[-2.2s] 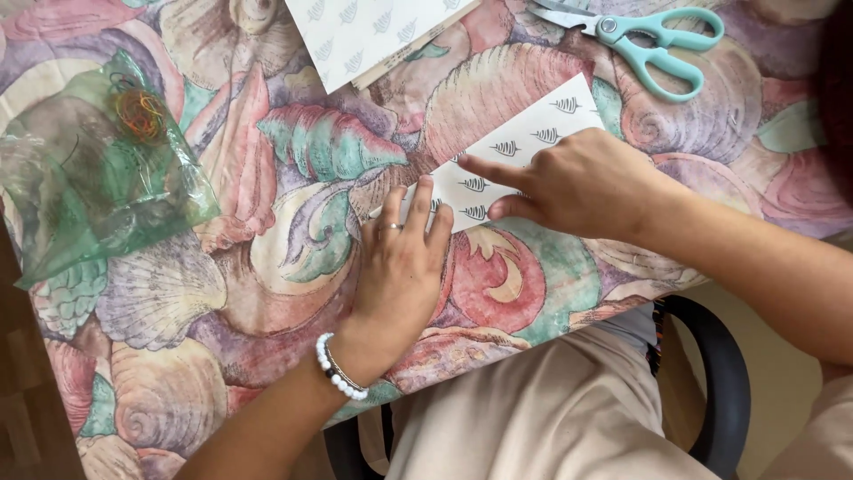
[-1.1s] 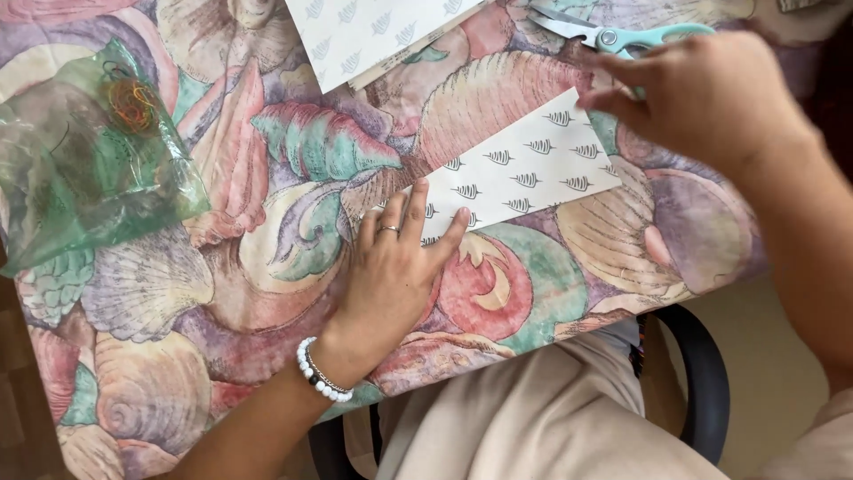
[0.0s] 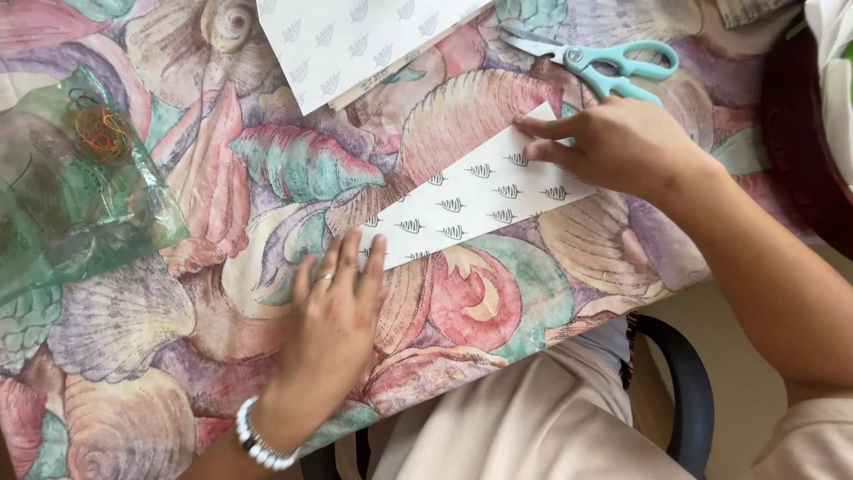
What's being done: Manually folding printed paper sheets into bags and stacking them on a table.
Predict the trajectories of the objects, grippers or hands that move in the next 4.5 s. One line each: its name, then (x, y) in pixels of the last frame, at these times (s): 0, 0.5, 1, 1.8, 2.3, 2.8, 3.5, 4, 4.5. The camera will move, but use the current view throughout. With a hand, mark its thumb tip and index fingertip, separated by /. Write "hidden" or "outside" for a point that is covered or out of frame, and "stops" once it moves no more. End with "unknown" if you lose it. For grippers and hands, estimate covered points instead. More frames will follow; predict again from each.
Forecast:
folded white printed paper bag: (477, 191) (487, 184) (508, 170) (491, 112) outside outside outside stops
teal scissors: (586, 61) (580, 52) (640, 160) (612, 191) stops
left hand: (367, 297)/(383, 234) (427, 232)/(400, 179) (438, 233)/(430, 228) (487, 153)/(471, 136) (481, 148)/(437, 82) (479, 157)/(442, 85) (396, 79)/(401, 39) (277, 49)/(257, 44) (340, 81)/(338, 81)
right hand: (525, 153)/(520, 126) (555, 97)/(559, 39) (624, 178)/(633, 112) (551, 68)/(591, 4) outside outside (417, 36)/outside (366, 47)/(371, 45) (368, 13)/(390, 11)

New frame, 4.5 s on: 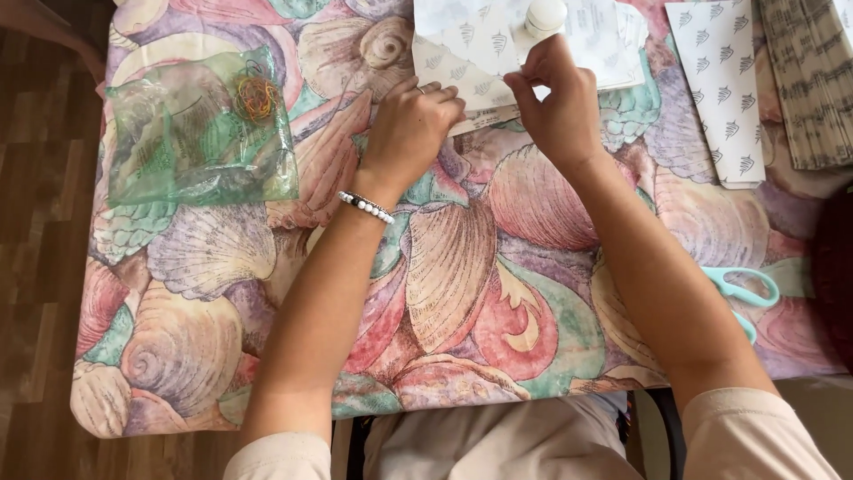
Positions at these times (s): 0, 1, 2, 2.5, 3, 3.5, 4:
white printed paper sheet: (504, 56) (496, 60) (485, 64) (466, 53) (464, 161) (456, 182) (449, 208)
small white jar: (545, 17) (545, 17) (545, 17) (537, 22) (528, 27) (518, 32) (517, 40)
left hand: (463, 118)/(462, 118) (466, 101)/(461, 46) (461, 98)/(426, 44) (456, 102)/(459, 94) (359, 91)/(357, 87) (386, 150)/(390, 139) (399, 187)/(401, 164)
right hand: (507, 76)/(528, 80) (498, 72)/(506, 72) (494, 89)/(487, 44) (498, 108)/(532, 25) (485, 162)/(482, 122) (501, 58)/(499, 19) (519, 211)/(523, 101)

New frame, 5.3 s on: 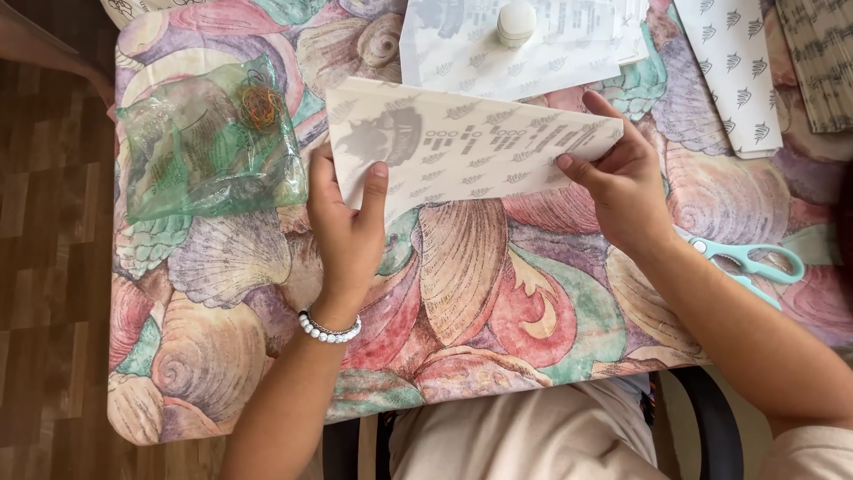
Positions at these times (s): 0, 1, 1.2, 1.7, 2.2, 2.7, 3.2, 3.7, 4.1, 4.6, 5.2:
white printed paper sheet: (467, 144) (465, 168) (465, 161) (463, 140) (468, 146) (462, 153) (508, 274) (498, 269) (493, 271) stops
left hand: (377, 162)/(360, 142) (358, 159)/(357, 173) (359, 155)/(359, 163) (354, 150)/(359, 149) (368, 163)/(347, 134) (370, 177)/(369, 194) (400, 208)/(381, 182) (405, 197)/(413, 196) stops
right hand: (558, 164)/(590, 94) (553, 165)/(583, 100) (547, 169)/(572, 106) (544, 164)/(563, 129) (558, 133)/(582, 78) (506, 104)/(512, 91) (511, 195)/(504, 186) (495, 197)/(492, 191) (499, 198)/(501, 201) stops

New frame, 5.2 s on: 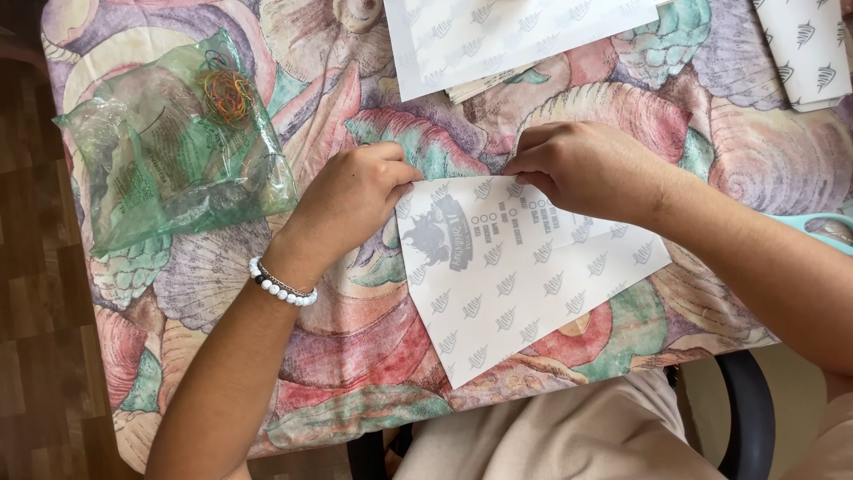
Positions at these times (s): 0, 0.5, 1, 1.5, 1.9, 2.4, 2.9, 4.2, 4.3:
left hand: (409, 184)/(414, 189) (411, 185)/(415, 185) (412, 184)/(414, 189) (424, 195)/(423, 197) (424, 197)/(418, 205) (384, 192)/(388, 193) (460, 216)/(476, 188) (456, 231)/(503, 179) (456, 232)/(502, 179)
right hand: (520, 177)/(518, 179) (519, 176)/(515, 177) (523, 183)/(516, 183) (523, 189)/(524, 194) (515, 193)/(495, 194) (523, 196)/(488, 196) (538, 189)/(531, 193) (626, 182)/(546, 178) (622, 182)/(544, 179)

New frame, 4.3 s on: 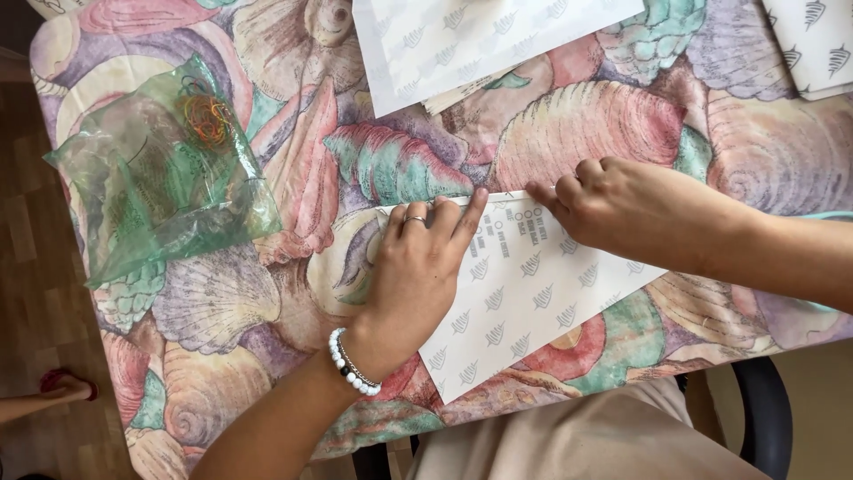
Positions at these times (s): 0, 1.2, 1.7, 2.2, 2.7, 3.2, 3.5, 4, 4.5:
left hand: (438, 244)/(481, 189) (465, 238)/(496, 191) (469, 234)/(513, 185) (459, 238)/(517, 189) (462, 238)/(519, 189) (463, 235)/(521, 190) (471, 236)/(522, 189) (433, 236)/(474, 197) (450, 240)/(475, 201)
right hand: (611, 183)/(528, 184) (608, 209)/(556, 189) (614, 205)/(580, 190) (620, 207)/(568, 186) (625, 206)/(551, 188) (649, 212)/(626, 194) (591, 214)/(565, 182) (552, 228)/(529, 193) (664, 219)/(646, 205)

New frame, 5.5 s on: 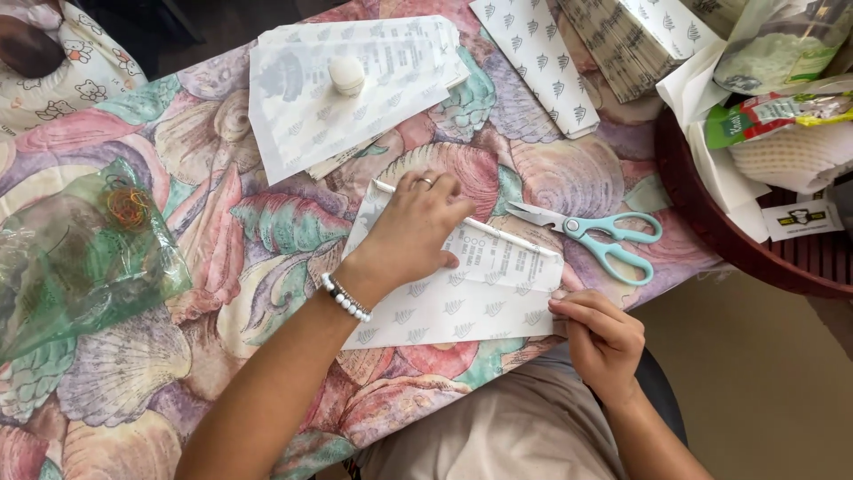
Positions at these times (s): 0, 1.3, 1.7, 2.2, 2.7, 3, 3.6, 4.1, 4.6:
white printed paper sheet: (450, 277) (370, 173) (383, 220) (420, 270) (401, 254) (420, 257) (421, 261) (414, 261) (412, 263)
left hand: (455, 267)/(461, 218) (340, 228)/(345, 220) (273, 306)/(284, 241) (317, 277)/(323, 259) (305, 279)/(320, 266) (335, 316)/(348, 297) (347, 329)/(354, 310) (339, 338)/(356, 325) (336, 335)/(356, 327)
right hand: (574, 305)/(553, 310) (415, 203)/(425, 142) (448, 205)/(403, 135) (391, 230)/(355, 210) (405, 351)/(389, 327) (398, 358)/(390, 325) (387, 321)/(384, 319) (405, 302)/(406, 308) (431, 293)/(434, 296)

